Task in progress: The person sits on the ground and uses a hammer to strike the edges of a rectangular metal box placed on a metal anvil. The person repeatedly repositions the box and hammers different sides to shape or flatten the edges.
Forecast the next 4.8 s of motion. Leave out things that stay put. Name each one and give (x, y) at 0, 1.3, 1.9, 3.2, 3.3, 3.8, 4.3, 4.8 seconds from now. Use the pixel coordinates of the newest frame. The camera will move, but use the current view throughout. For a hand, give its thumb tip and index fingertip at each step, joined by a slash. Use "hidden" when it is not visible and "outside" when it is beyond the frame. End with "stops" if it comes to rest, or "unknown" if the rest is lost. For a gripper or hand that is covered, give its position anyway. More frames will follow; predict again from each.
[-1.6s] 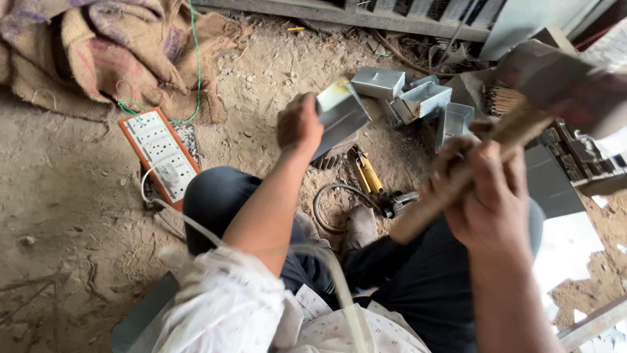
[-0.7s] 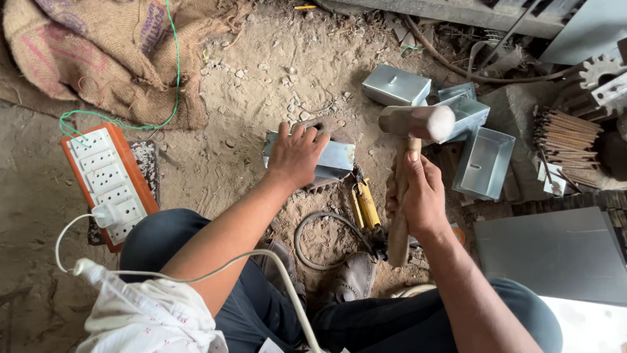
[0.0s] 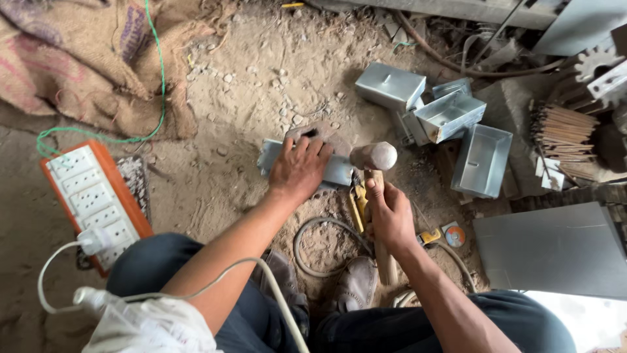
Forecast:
rectangular galvanized metal box: (308, 164) (327, 171) (336, 175) (329, 173) (336, 171) (344, 167) stops
wooden-handled hammer: (377, 196) (332, 264) (346, 273) stops
left hand: (317, 164)/(324, 148) (300, 149)/(297, 136) (301, 149)/(306, 141) (313, 158)/(318, 150) (318, 154)/(323, 147) (322, 155)/(322, 139) (325, 159)/(325, 142) (322, 158)/(322, 147)
right hand: (374, 181)/(370, 197) (339, 279)/(346, 268) (341, 222)/(359, 199) (365, 228)/(378, 196) (371, 222)/(370, 202) (381, 217)/(373, 199) (383, 212)/(374, 197) (389, 207)/(377, 193)

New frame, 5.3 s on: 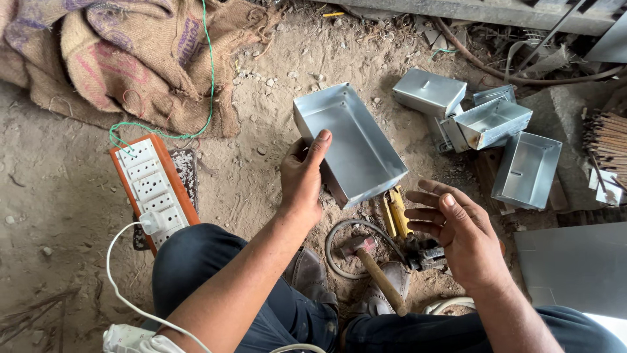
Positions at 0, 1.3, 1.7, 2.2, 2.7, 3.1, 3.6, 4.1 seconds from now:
rectangular galvanized metal box: (349, 145) (360, 159) (373, 166) (376, 171) (367, 166) (364, 163) (369, 172) (386, 182)
left hand: (325, 136)/(326, 141) (336, 156)/(337, 126) (345, 163)/(343, 125) (349, 168)/(352, 129) (340, 164)/(348, 140) (336, 150)/(347, 154) (337, 148)/(351, 153) (355, 172)/(376, 182)
right hand: (448, 197)/(422, 181) (427, 200)/(409, 190) (425, 200)/(408, 190) (411, 219)/(401, 196) (409, 218)/(397, 201) (419, 220)/(400, 198) (414, 218)/(407, 201) (441, 218)/(432, 194)

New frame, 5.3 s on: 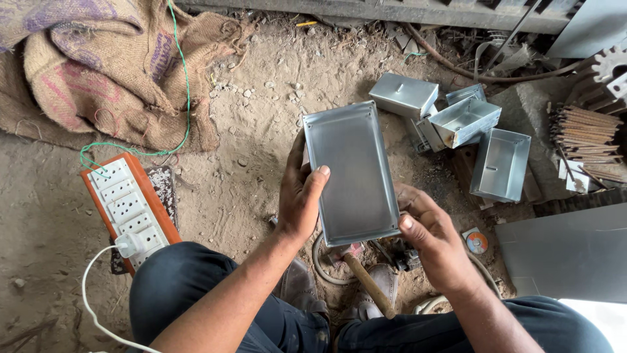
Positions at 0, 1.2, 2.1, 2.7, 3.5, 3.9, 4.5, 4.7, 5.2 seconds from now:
rectangular galvanized metal box: (351, 174) (344, 183) (346, 190) (348, 193) (358, 199) (369, 201) (375, 201) (375, 201) (370, 201)
left hand: (321, 173)/(305, 132) (322, 176)/(290, 134) (322, 184)/(294, 134) (323, 187)/(297, 134) (331, 207)/(311, 139) (337, 226)/(324, 156) (342, 232)/(334, 165) (343, 232)/(335, 164) (342, 229)/(332, 159)
right hand: (402, 219)/(388, 186) (380, 217)/(377, 194) (375, 218)/(372, 196) (375, 222)/(373, 197) (379, 222)/(370, 205) (380, 228)/(392, 234) (377, 228)/(389, 237) (377, 228)/(385, 234) (375, 228)/(378, 231)

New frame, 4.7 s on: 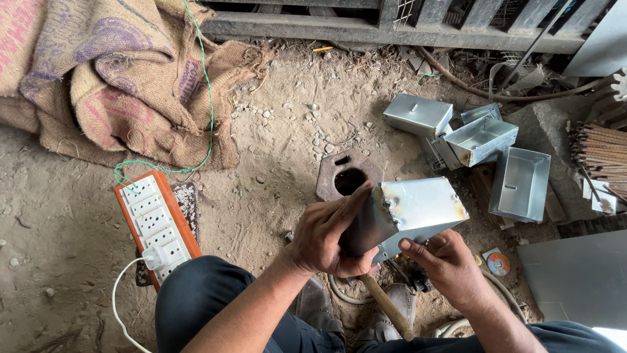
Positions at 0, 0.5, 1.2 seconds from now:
left hand: (373, 246)/(366, 181) (372, 243)/(362, 177) (370, 239)/(357, 171)
right hand: (405, 245)/(413, 251) (403, 245)/(405, 247) (401, 243)/(402, 239)

